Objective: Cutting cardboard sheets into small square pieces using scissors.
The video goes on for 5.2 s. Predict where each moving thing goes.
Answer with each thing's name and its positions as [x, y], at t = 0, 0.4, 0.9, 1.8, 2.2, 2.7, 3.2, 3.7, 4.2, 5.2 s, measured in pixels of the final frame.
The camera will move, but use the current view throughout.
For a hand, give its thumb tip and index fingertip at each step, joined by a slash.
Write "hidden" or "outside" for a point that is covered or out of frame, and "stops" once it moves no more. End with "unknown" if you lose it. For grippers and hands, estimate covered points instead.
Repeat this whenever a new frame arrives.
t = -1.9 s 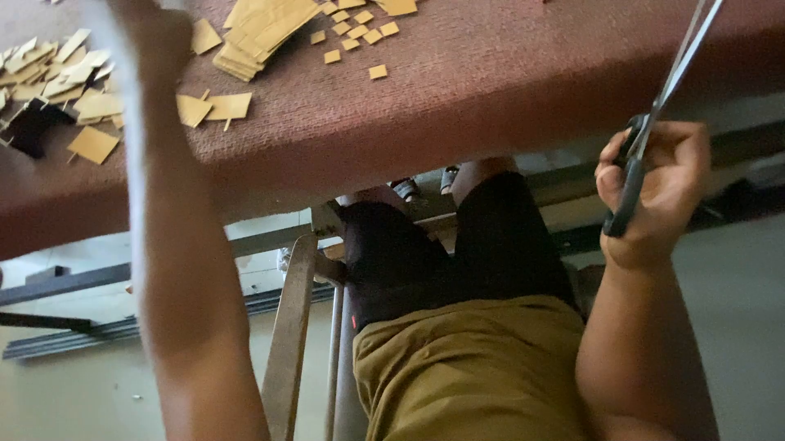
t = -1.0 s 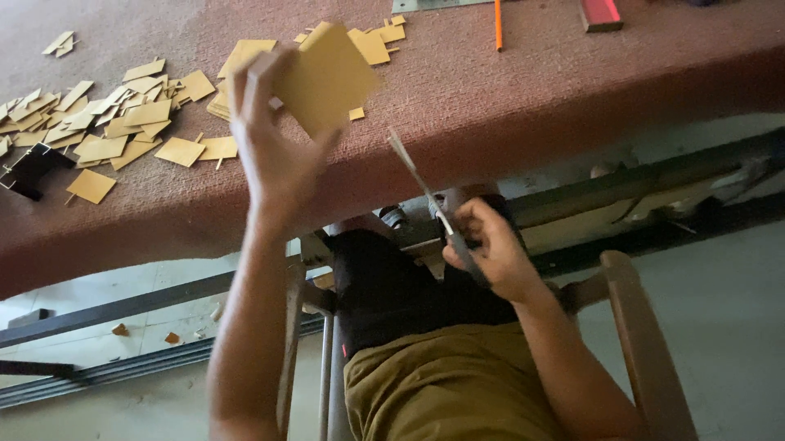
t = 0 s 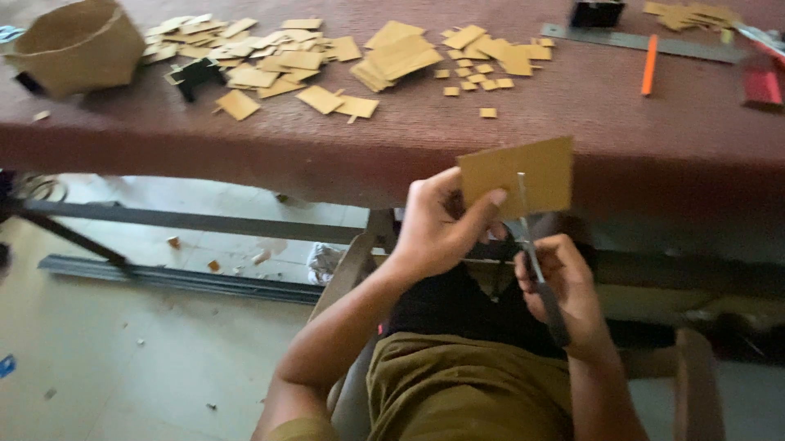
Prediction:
tan cardboard sheet: [518, 179] [516, 183] [511, 185] [515, 195] [511, 194] [507, 189] [516, 195] [518, 209] [513, 218] [516, 171]
left hand: [507, 198]/[496, 206] [507, 209]/[496, 227] [507, 207]/[495, 236] [510, 215]/[500, 239] [511, 212]/[497, 239] [503, 210]/[492, 235] [512, 214]/[502, 238] [505, 209]/[491, 236] [499, 209]/[496, 236] [497, 194]/[469, 158]
right hand: [517, 294]/[521, 258] [524, 300]/[522, 261] [546, 315]/[523, 265] [544, 319]/[527, 268] [534, 314]/[524, 271] [523, 300]/[528, 270] [526, 304]/[527, 273] [533, 315]/[529, 277] [527, 310]/[523, 276] [538, 311]/[514, 271]

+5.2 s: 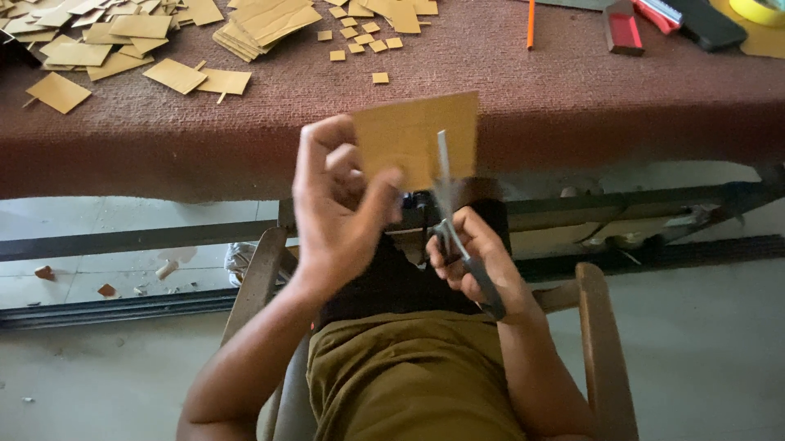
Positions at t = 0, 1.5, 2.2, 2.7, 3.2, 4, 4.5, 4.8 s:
black-handled scissors: [449, 225] [439, 240] [441, 241] [436, 236] [440, 240] [444, 244] [437, 236] [431, 231]
tan cardboard sheet: [416, 141] [435, 187] [439, 189] [434, 185] [439, 183] [443, 183] [438, 179] [435, 174]
left hand: [398, 170]/[362, 133] [407, 203]/[421, 148] [414, 203]/[423, 152] [403, 200]/[416, 148] [406, 200]/[396, 130] [414, 197]/[407, 159] [406, 192]/[404, 155] [395, 187]/[397, 148]
right hand: [459, 282]/[434, 242] [465, 300]/[433, 268] [471, 301]/[433, 263] [450, 299]/[438, 258] [457, 298]/[434, 259] [462, 232]/[436, 263] [452, 297]/[435, 257] [434, 285]/[438, 261]

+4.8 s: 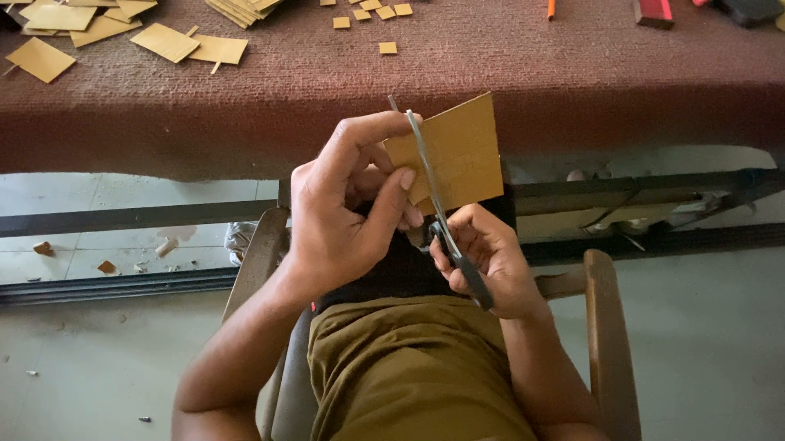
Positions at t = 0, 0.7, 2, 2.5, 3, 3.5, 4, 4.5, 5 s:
black-handled scissors: [440, 216] [449, 226] [460, 219] [460, 219] [456, 214] [445, 209] [455, 211] [447, 211] [431, 216]
tan cardboard sheet: [449, 154] [457, 164] [444, 130] [445, 134] [441, 131] [431, 129] [447, 136] [434, 127] [348, 59]
left hand: [405, 168]/[408, 124] [414, 171]/[394, 152] [430, 181]/[412, 215] [429, 186]/[416, 208] [426, 183]/[407, 214] [421, 169]/[420, 177] [441, 179]/[440, 189] [429, 166]/[429, 173] [350, 115]/[356, 100]
right hand: [443, 272]/[447, 247] [457, 285]/[439, 240] [472, 286]/[453, 239] [464, 289]/[455, 239] [460, 280]/[456, 241] [437, 263]/[449, 242] [442, 268]/[447, 229] [436, 270]/[442, 233] [448, 290]/[433, 240]

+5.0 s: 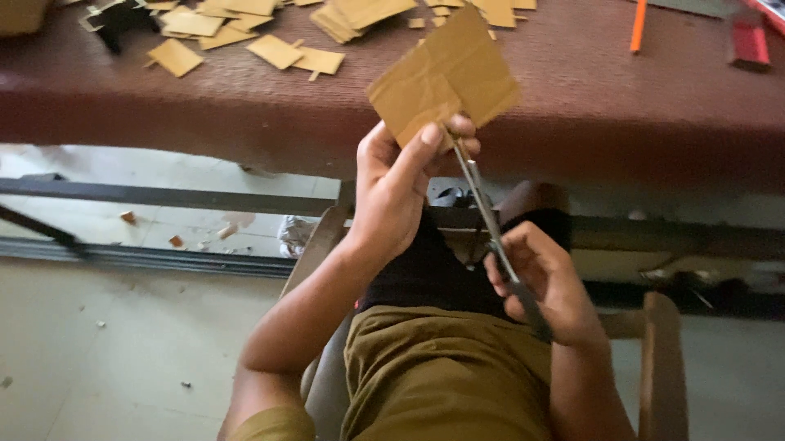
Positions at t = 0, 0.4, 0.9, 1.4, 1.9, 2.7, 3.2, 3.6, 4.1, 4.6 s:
black-handled scissors: [492, 233] [544, 211] [530, 210] [508, 234] [525, 218] [534, 225] [534, 223] [523, 213] [515, 233] [511, 226]
tan cardboard sheet: [443, 81] outside [477, 177] [422, 130] [468, 107] [519, 162] [518, 161] [508, 154] [499, 184] [496, 182]
left hand: [437, 129]/[443, 117] [424, 20]/[423, 28] [451, 169]/[458, 165] [407, 96]/[411, 83] [456, 145]/[452, 141] [500, 179]/[485, 210] [498, 182]/[480, 210] [489, 174]/[476, 200] [492, 165]/[492, 184] [491, 164]/[492, 181]
right hand: [501, 306]/[490, 257] [527, 260]/[534, 239] [517, 271]/[548, 240] [512, 284]/[520, 255] [511, 265]/[521, 248] [542, 287]/[515, 243] [544, 289]/[521, 245] [517, 274]/[518, 248] [512, 289]/[501, 249] [505, 281]/[505, 252]

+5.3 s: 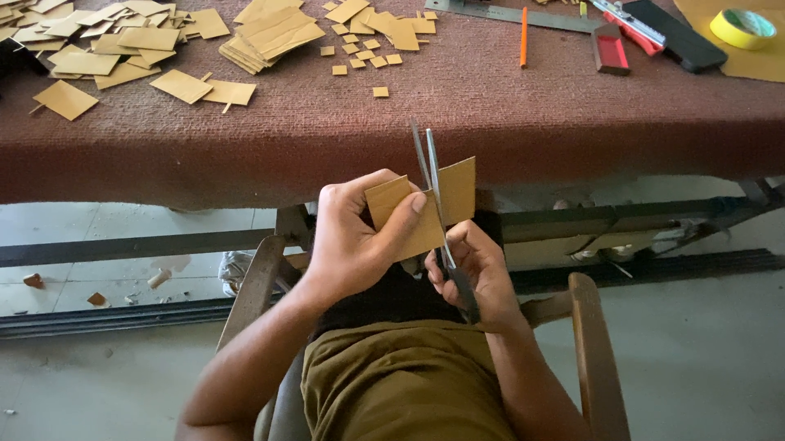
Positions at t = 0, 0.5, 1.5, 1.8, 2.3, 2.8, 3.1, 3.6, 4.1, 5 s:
black-handled scissors: [442, 238] [442, 239] [440, 220] [482, 197] [552, 205] [564, 207] [550, 196] [430, 236] [445, 226] [454, 226]
tan cardboard sheet: [420, 213] [411, 196] [377, 139] [412, 206] [413, 251] [430, 263] [392, 122] [361, 148] [403, 125] [441, 160]
small cardboard rectangle with a tab: hidden hidden hidden hidden [484, 234] [484, 197] [383, 37] [371, 59] stops
left hand: [418, 198]/[419, 211] [407, 186]/[404, 199] [384, 105]/[372, 97] [428, 160]/[423, 152] [440, 226]/[447, 199] [461, 243]/[467, 221] [396, 95]/[385, 43] [350, 110]/[353, 111] [395, 159]/[388, 185] [420, 194]/[407, 214]
right hand: [437, 285]/[439, 256] [449, 287]/[429, 246] [444, 262]/[441, 246] [474, 244]/[453, 224] [493, 234]/[516, 196] [502, 221]/[528, 205] [497, 227]/[511, 213] [433, 275]/[449, 259] [446, 273]/[447, 246] [463, 277]/[449, 243]

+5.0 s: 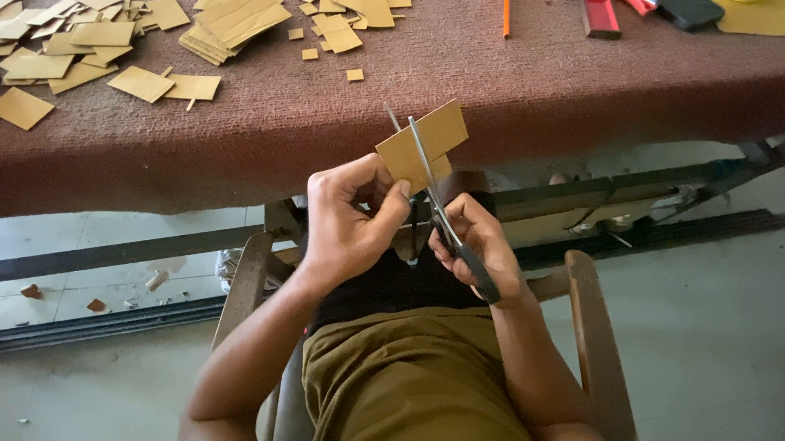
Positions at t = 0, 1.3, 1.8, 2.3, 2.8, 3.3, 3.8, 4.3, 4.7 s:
tan cardboard sheet: [422, 146] [424, 157] [424, 143] [426, 144] [421, 142] [399, 134] [392, 153] stops
left hand: [402, 184]/[389, 206] [403, 178]/[403, 209] [405, 175]/[407, 206] [406, 176]/[406, 208] [401, 175]/[401, 207] [377, 163]/[373, 166] [407, 189]/[408, 193] [406, 194]/[410, 203] [403, 197]/[405, 204]
right hand: [452, 268]/[439, 232] [428, 260]/[434, 231] [437, 264]/[439, 230] [440, 269]/[434, 232] [429, 259]/[436, 235] [440, 271]/[425, 231] [452, 268]/[436, 227] [449, 279]/[432, 233] [442, 272]/[432, 234]

